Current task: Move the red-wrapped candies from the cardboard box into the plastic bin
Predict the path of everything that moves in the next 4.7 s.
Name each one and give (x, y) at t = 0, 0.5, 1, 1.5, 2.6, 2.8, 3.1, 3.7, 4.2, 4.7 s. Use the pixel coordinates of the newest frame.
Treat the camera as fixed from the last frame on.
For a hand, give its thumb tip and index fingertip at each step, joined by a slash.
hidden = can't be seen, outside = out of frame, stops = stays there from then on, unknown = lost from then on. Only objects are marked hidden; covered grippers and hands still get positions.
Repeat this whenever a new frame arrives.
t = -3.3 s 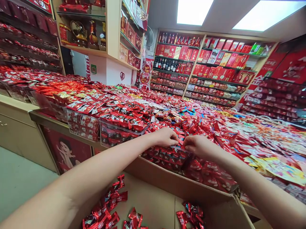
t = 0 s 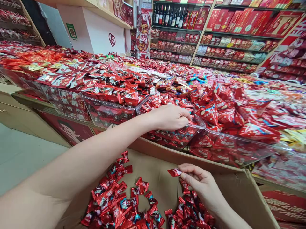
red-wrapped candy: (175, 172) (174, 181) (169, 202) (178, 186) stops
red-wrapped candy with blue patch: hidden hidden hidden (187, 187) (209, 138) (196, 95) (184, 101) (186, 108) (184, 114) hidden
left hand: (185, 119)/(191, 124) (185, 120)/(190, 124) (185, 120)/(191, 125) (186, 120)/(191, 125) (181, 118)/(190, 120) (179, 119)/(186, 121) (177, 117)/(182, 120) (184, 119)/(183, 126) (184, 120)/(188, 120) (184, 119)/(177, 125)
right hand: (182, 175)/(181, 171) (180, 179)/(177, 172) (179, 198)/(170, 192) (192, 203)/(191, 197) (208, 130)/(205, 127) (199, 95)/(197, 95) (189, 105)/(183, 106) (193, 108)/(188, 112) (190, 110)/(189, 113) (190, 113)/(187, 114)

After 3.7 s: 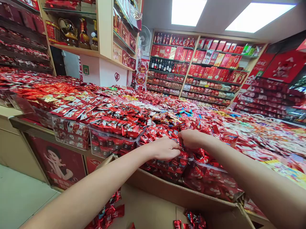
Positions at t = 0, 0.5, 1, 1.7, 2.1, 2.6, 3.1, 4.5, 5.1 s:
right hand: (186, 141)/(182, 144) (183, 143)/(183, 145) (184, 146)/(181, 146) (181, 146)/(180, 145) (182, 148)/(181, 148) (181, 146)/(178, 145) (182, 146)/(182, 149) (185, 144)/(182, 144) (185, 141)/(182, 142)

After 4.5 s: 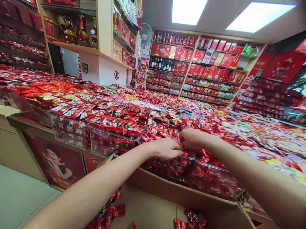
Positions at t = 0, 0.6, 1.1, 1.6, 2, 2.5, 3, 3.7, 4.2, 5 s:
left hand: (182, 154)/(177, 159) (181, 155)/(174, 159) (183, 156)/(177, 160) (183, 157)/(177, 160) (182, 156)/(182, 156) (175, 144)/(179, 143) (181, 139)/(175, 119) (172, 134)/(176, 126) (172, 135)/(175, 127) (174, 138)/(175, 116)
right hand: (185, 143)/(182, 144) (186, 140)/(182, 141) (181, 143)/(179, 143) (184, 140)/(181, 141) (185, 141)/(181, 142) (183, 141)/(179, 140) (173, 129)/(171, 124) (185, 151)/(182, 156) (185, 151)/(182, 155) (175, 139)/(168, 137)

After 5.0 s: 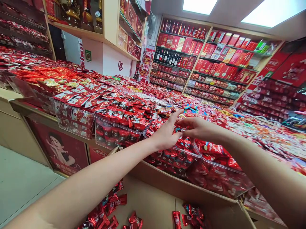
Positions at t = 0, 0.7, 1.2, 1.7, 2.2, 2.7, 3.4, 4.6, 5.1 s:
left hand: (182, 133)/(185, 111) (183, 141)/(184, 135) (178, 139)/(181, 136) (182, 142)/(186, 140) (187, 148)/(188, 150) (187, 147)/(183, 152) (188, 148)/(184, 153) (188, 147)/(183, 150) (189, 148)/(189, 150)
right hand: (183, 134)/(176, 132) (189, 138)/(184, 140) (182, 140)/(180, 136) (188, 145)/(185, 147) (189, 144)/(188, 146) (188, 141)/(185, 141) (187, 142)/(185, 141) (191, 146)/(186, 146) (188, 142)/(184, 141)

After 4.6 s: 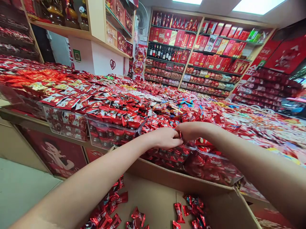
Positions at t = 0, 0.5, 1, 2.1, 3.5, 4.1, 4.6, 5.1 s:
left hand: (183, 142)/(178, 145) (183, 143)/(184, 145) (183, 142)/(180, 145) (180, 138)/(180, 140) (180, 140)/(176, 145) (172, 135)/(179, 137) (175, 137)/(170, 141) (176, 138)/(178, 140)
right hand: (186, 140)/(181, 140) (183, 137)/(180, 136) (188, 131)/(185, 135) (194, 146)/(183, 146) (191, 144)/(186, 144) (190, 143)/(186, 147) (191, 142)/(181, 145) (188, 142)/(181, 143)

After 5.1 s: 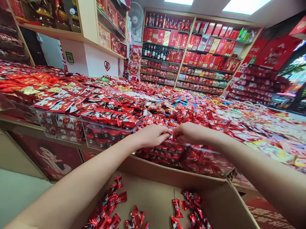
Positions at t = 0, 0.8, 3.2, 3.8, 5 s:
red-wrapped candy with white print: (175, 223) (175, 223) hidden (168, 202) (151, 128)
left hand: (170, 136)/(172, 138) (181, 146)/(177, 144) (154, 205)/(160, 190) (167, 202)/(172, 182) (149, 204)/(154, 201)

